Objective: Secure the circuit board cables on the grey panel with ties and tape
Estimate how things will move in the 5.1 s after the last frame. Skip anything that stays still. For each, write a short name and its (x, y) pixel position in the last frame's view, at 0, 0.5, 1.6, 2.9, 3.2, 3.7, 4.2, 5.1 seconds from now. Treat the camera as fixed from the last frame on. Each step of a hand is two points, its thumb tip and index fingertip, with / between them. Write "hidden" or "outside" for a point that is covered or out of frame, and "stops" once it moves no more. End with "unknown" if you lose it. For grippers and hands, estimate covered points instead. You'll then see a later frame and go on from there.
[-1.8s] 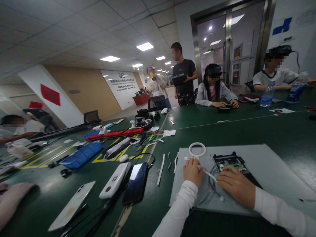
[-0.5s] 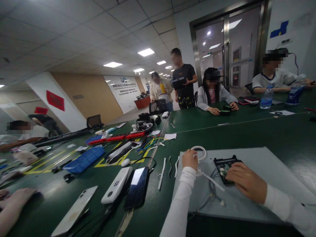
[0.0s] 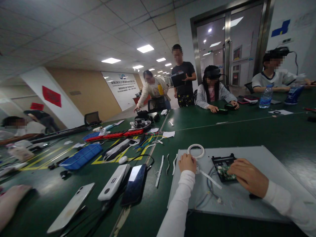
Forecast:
white tape roll: (196, 151) (195, 151) (200, 147) (206, 145) (208, 148) (214, 149) (220, 144) (216, 152)
left hand: (194, 160)/(193, 159) (196, 158)/(196, 157) (190, 145)/(189, 146) (204, 146)/(206, 146) (206, 147)/(206, 148) (208, 149)/(207, 151) (211, 150)/(212, 152) (208, 152)/(208, 145)
right hand: (236, 174)/(228, 175) (237, 174)/(228, 174) (204, 146)/(200, 143) (208, 146)/(207, 147) (209, 146)/(207, 148) (210, 145)/(210, 148) (217, 138)/(216, 140) (213, 143)/(207, 133)

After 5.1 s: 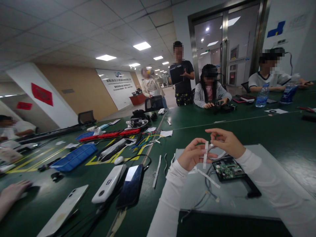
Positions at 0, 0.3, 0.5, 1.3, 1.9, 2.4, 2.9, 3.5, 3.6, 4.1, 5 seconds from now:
white tape roll: (215, 151) (206, 142) (191, 141) (182, 151) stops
short white tape strip: (205, 155) (200, 147) (200, 147) (200, 147) (206, 147) (206, 146) (214, 148) (211, 157) (212, 158) stops
left hand: (207, 152)/(207, 144) (199, 145)/(199, 141) (189, 143)/(188, 141) (195, 152)/(196, 148) (207, 153)/(207, 148) (206, 152)/(198, 138) (205, 152)/(205, 151) (200, 159)/(205, 158) (200, 160)/(206, 159) (204, 166)/(210, 166) (206, 168)/(211, 168)
right hand: (212, 142)/(206, 132) (213, 138)/(209, 130) (216, 136)/(212, 129) (208, 146)/(204, 142) (208, 147)/(208, 146) (212, 143)/(211, 142) (221, 141)/(220, 140) (216, 149)/(217, 149) (216, 150)/(217, 151) (218, 151)/(217, 151) (216, 153)/(215, 152)

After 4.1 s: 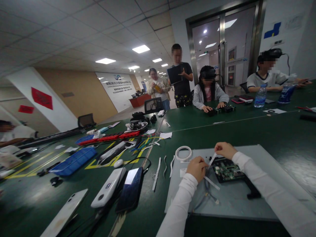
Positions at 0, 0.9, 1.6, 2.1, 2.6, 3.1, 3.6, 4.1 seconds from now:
right hand: (217, 153)/(216, 152) (216, 154)/(215, 154) (217, 155)/(215, 157) (218, 156)/(214, 158) (220, 156)/(216, 158) (220, 156)/(215, 158) (222, 155)/(214, 155) (221, 155)/(215, 157)

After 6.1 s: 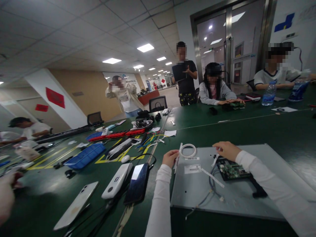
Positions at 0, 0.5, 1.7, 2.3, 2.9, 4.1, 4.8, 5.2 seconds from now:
wavy white tape strip: (178, 155) (206, 162) (253, 178) (258, 177) (257, 177) (255, 178) (253, 183) (253, 184)
curled white tape strip: (176, 166) (176, 166) (176, 166) (176, 166) (176, 166) (176, 166) (178, 157) (178, 157)
left hand: (180, 153)/(180, 152) (209, 162)/(208, 159) (240, 185)/(249, 185) (242, 188)/(251, 186) (245, 190)/(253, 189) (246, 193)/(248, 190) (179, 161)/(176, 160) (177, 161)/(176, 160)
right hand: (218, 151)/(213, 148) (213, 154)/(212, 153) (265, 173)/(266, 173) (269, 173)/(270, 174) (266, 174)/(268, 174) (267, 173)/(269, 172) (265, 175)/(268, 176) (264, 176)/(268, 179)

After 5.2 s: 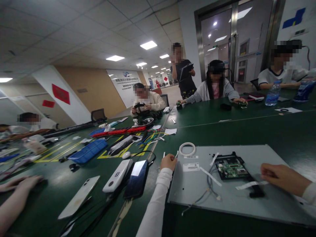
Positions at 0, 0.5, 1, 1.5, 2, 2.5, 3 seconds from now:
curled white tape strip: (177, 155) (170, 157) (164, 159) stops
long white tape strip: (164, 155) (164, 155) (164, 155) (166, 163) (160, 162) (166, 163) (163, 165)
left hand: (175, 159)/(174, 158) (172, 157)/(171, 154) (159, 167)/(162, 164) (161, 167)/(160, 165) (160, 168)/(158, 164) (162, 168)/(162, 167) (162, 164)/(161, 164)

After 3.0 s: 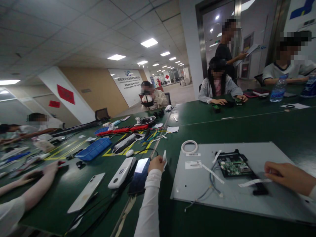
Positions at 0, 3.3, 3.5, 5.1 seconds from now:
white tape roll: (190, 147) (190, 146) (184, 145) (162, 142)
curled white tape strip: (164, 156) (163, 132) stops
long white tape strip: (165, 163) (160, 135) stops
left hand: (164, 162)/(164, 161) (188, 149)/(188, 148) (185, 151)/(184, 151) (230, 196)/(229, 177)
right hand: (267, 175)/(270, 178) (262, 171)/(264, 174) (262, 168)/(263, 170) (264, 167)/(263, 167)

